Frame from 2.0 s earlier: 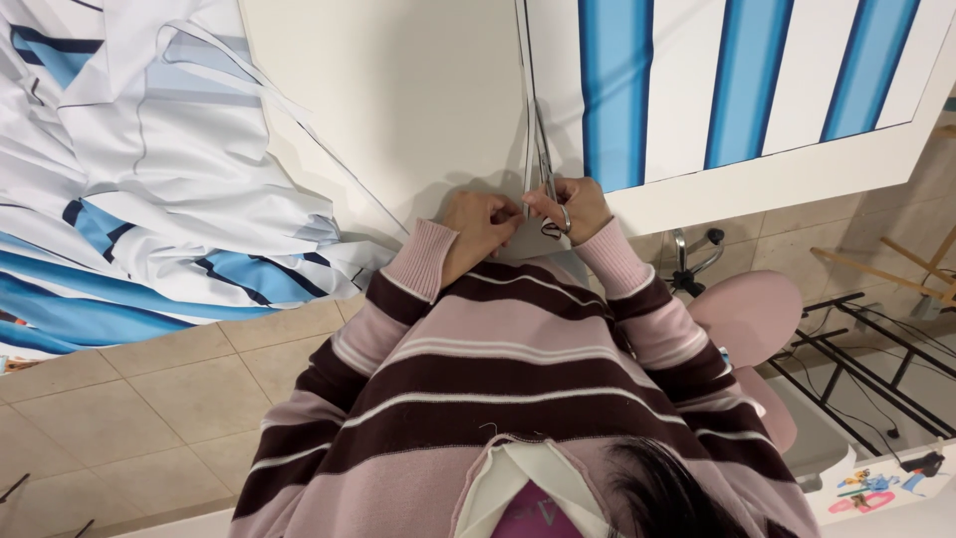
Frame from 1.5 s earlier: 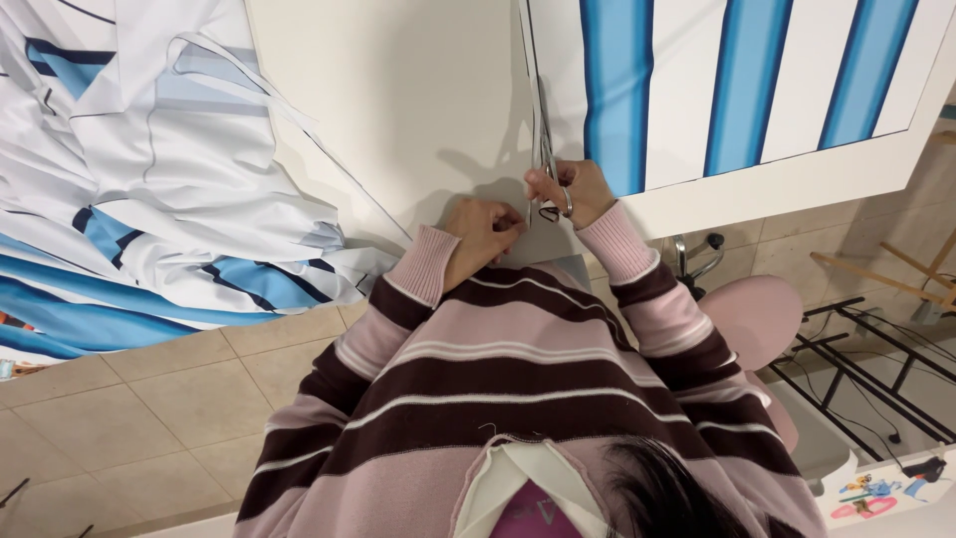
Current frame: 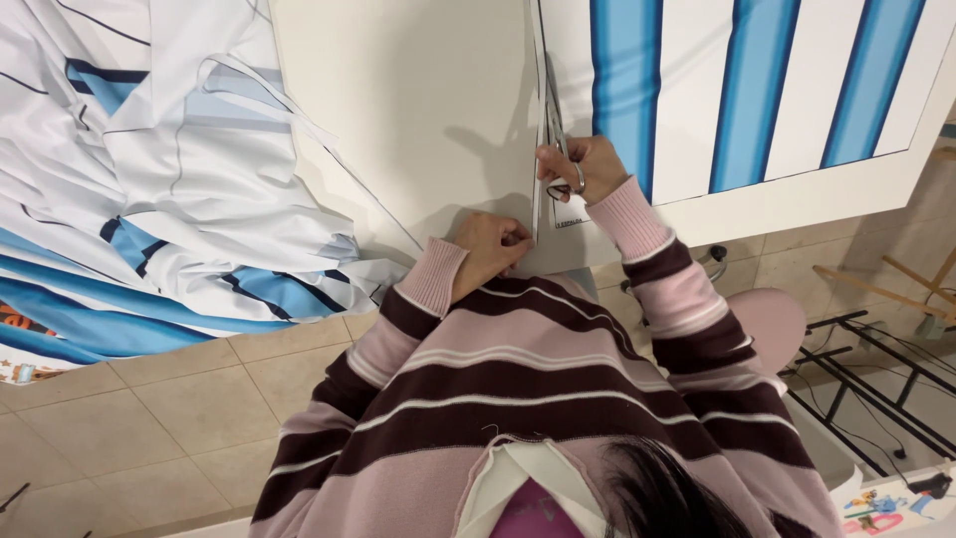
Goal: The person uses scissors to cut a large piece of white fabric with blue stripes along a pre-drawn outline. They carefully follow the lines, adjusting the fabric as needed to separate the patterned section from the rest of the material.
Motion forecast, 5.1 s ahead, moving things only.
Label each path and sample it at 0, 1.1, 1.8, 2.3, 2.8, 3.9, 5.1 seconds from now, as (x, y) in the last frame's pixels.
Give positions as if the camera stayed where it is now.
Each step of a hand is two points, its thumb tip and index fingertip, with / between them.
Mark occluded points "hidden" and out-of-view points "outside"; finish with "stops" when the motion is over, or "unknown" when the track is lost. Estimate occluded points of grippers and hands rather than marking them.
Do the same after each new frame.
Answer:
metal scissors: (559, 134) (558, 96) (563, 89) (560, 64) (560, 57) (583, 156) (515, 156)
thin white fabric strip: (539, 142) (540, 157) (539, 152) (540, 156) (540, 155) (463, 126) (457, 127)
left hand: (530, 244)/(526, 248) (532, 251)/(525, 255) (532, 252)/(525, 251) (534, 258)/(529, 254) (535, 259)/(530, 256) (396, 218)/(396, 204) (443, 145)/(440, 139)
right hand: (539, 150)/(545, 174) (536, 112)/(545, 145) (535, 108)/(552, 138) (535, 79)/(549, 120) (536, 74)/(552, 113) (550, 188)/(573, 169) (504, 177)/(503, 192)

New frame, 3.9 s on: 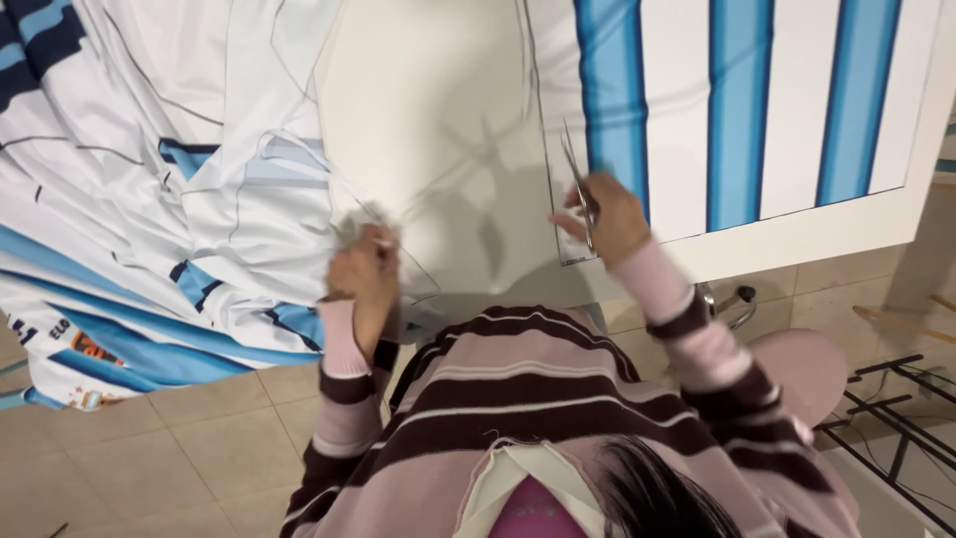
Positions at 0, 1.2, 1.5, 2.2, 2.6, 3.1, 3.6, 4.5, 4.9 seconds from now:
metal scissors: (581, 190) (518, 190) (520, 175) (524, 160) (525, 161) (529, 155) (521, 135) (525, 102) (527, 104)
thin white fabric strip: (471, 164) (437, 157) (449, 157) (461, 161) (463, 161) (463, 165) (464, 172) (471, 177) (473, 175)
left hand: (409, 246)/(410, 234) (453, 181)/(450, 175) (472, 208)/(469, 201) (481, 213)/(480, 204) (484, 212)/(483, 204) (485, 215)/(484, 207) (489, 219)/(486, 211) (493, 225)/(492, 217) (496, 226)/(492, 219)
right hand: (551, 219)/(573, 201) (508, 209)/(509, 222) (502, 190)/(509, 207) (506, 177)/(512, 199) (505, 178)/(511, 194) (506, 177)/(519, 194) (498, 148)/(514, 180) (500, 113)/(518, 151) (499, 119)/(525, 149)

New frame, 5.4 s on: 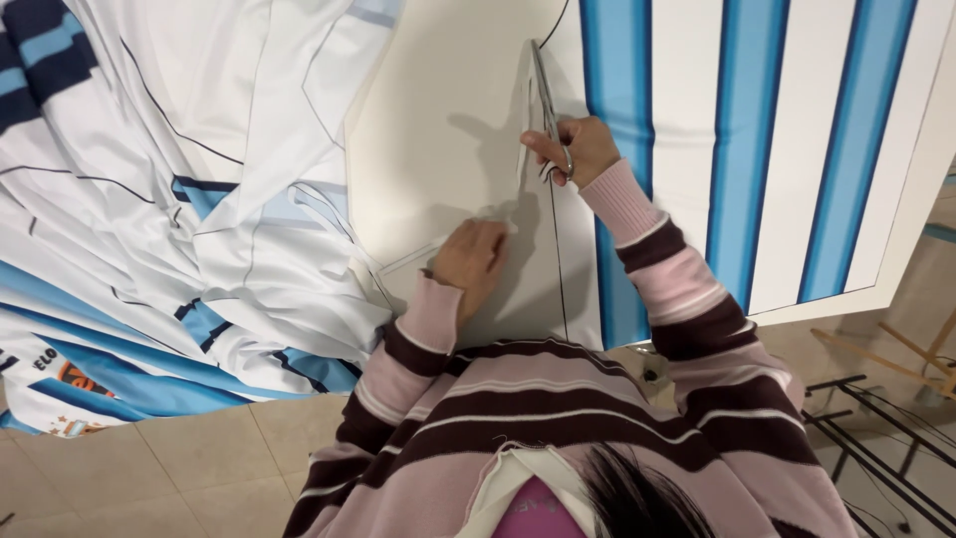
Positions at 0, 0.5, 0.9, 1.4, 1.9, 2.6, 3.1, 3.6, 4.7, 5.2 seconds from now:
metal scissors: (550, 120) (771, 148) (768, 192) (795, 209) outside (733, 376) (789, 357) (741, 427) (507, 222) (733, 374)
blue and white striped shirt panel: (742, 142) (722, 139) (684, 144) (796, 219) outside outside (899, 399) (702, 338) hidden hidden
thin white fabric strip: (514, 206) (444, 214) (444, 214) (444, 214) (444, 214) hidden hidden hidden (493, 236) (681, 325)
left hand: (501, 246)/(500, 234) (562, 259)/(581, 220) (485, 191)/(499, 171) (455, 165)/(450, 160) (678, 142)/(670, 124) (779, 374)/(810, 379) (746, 264)/(771, 264) (609, 410)/(627, 411) (541, 399)/(540, 380) (368, 248)/(335, 220)
right hand: (521, 137)/(540, 158) (748, 163)/(773, 147) (756, 200)/(770, 195) (790, 194)/(806, 188) (927, 216)/outside (704, 388)/(732, 371) (776, 344)/(780, 348) (726, 414)/(737, 418) (509, 238)/(511, 208) (706, 372)/(710, 351)

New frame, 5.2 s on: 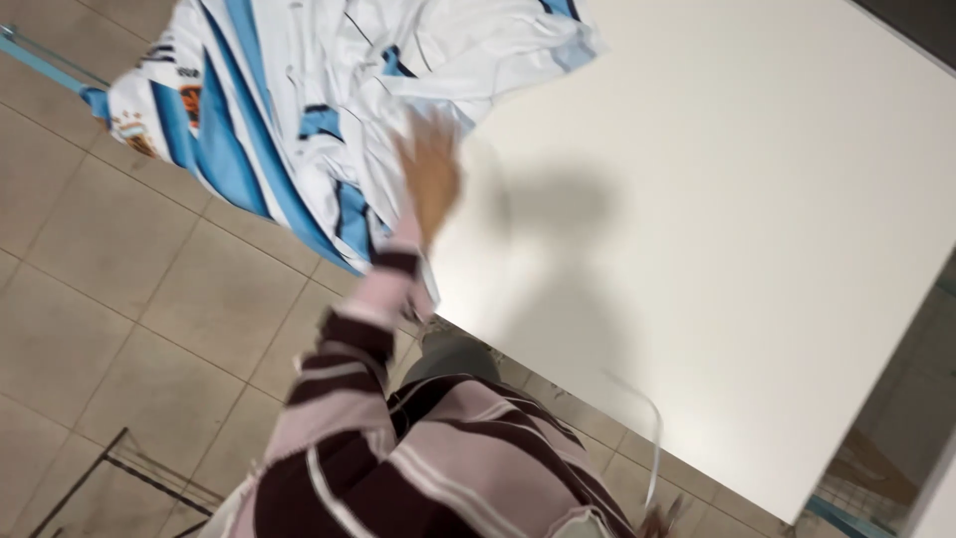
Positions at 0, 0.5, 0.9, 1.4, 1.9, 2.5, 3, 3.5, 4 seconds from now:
metal scissors: (668, 516) (680, 461) (691, 412) (561, 249) (572, 295) outside (765, 443) outside hidden
large white fabric with blue printed patterns: (329, 105) (277, 96) (356, 103) (367, 142) (372, 138) (449, 157) (480, 200) (593, 232) (803, 71)
small white fabric scrap: hidden hidden hidden hidden (570, 274) (712, 537) hidden hidden hidden
left hand: (451, 162)/(450, 118) (499, 57)/(501, 52) (477, 48)/(482, 25) (479, 100)/(471, 64) (497, 73)/(486, 74) (673, 218)/(672, 210) (652, 402)/(668, 386) (416, 136)/(446, 111) (407, 54)/(435, 35)
right hand: (642, 498)/(658, 480) (634, 533)/(644, 524) (688, 408)/(697, 404) (532, 259)/(563, 247) (571, 294)/(578, 293) outside (741, 430)/(758, 433) outside outside

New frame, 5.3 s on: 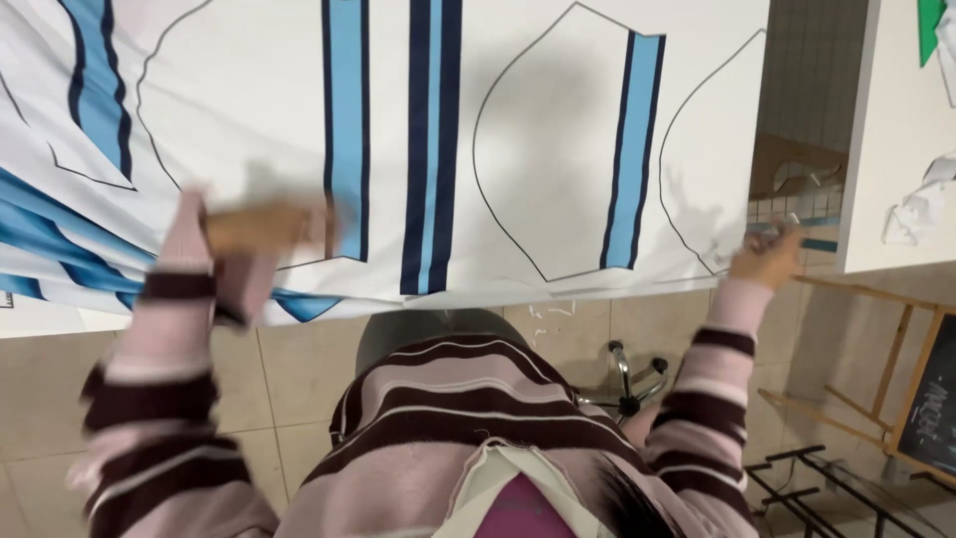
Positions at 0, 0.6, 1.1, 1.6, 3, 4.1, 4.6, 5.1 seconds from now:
metal scissors: (777, 232) (688, 164) (738, 221) (717, 224) (552, 326) (551, 314) (552, 306) (554, 305)
large white fabric with blue printed patterns: (381, 157) (402, 161) (377, 177) (316, 197) (397, 250) (397, 246) stops
left hand: (319, 202)/(314, 177) (294, 44)/outside (359, 207)/(344, 162) (20, 249)/outside (530, 304)/(542, 288) stops
right hand: (790, 225)/(770, 218) (656, 173)/(714, 146) (707, 215)/(747, 207) (733, 217)/(735, 204) (539, 342)/(542, 346) (534, 331)/(543, 340) (538, 323)/(543, 336) (540, 321)/(547, 334)

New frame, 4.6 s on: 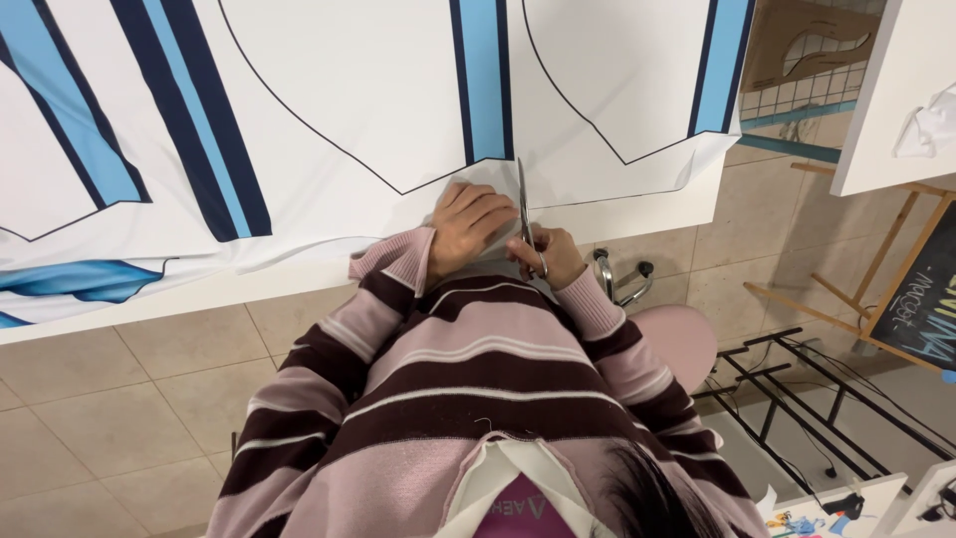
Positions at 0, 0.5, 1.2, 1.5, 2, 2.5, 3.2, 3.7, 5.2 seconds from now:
metal scissors: (526, 224) (528, 223) (529, 213) (529, 209) (530, 202) (532, 202) (534, 185) (538, 170) (541, 123)
large white fabric with blue printed patterns: (317, 149) (313, 146) (315, 140) (314, 137) (317, 137) (322, 139) (325, 136) (329, 135) (332, 123)
right hand: (509, 245)/(516, 258) (511, 242)/(520, 257) (513, 235)/(521, 251) (510, 229)/(518, 244) (510, 219)/(517, 238) (513, 221)/(523, 239) (512, 205)/(524, 223) (515, 189)/(522, 206) (516, 137)/(535, 170)

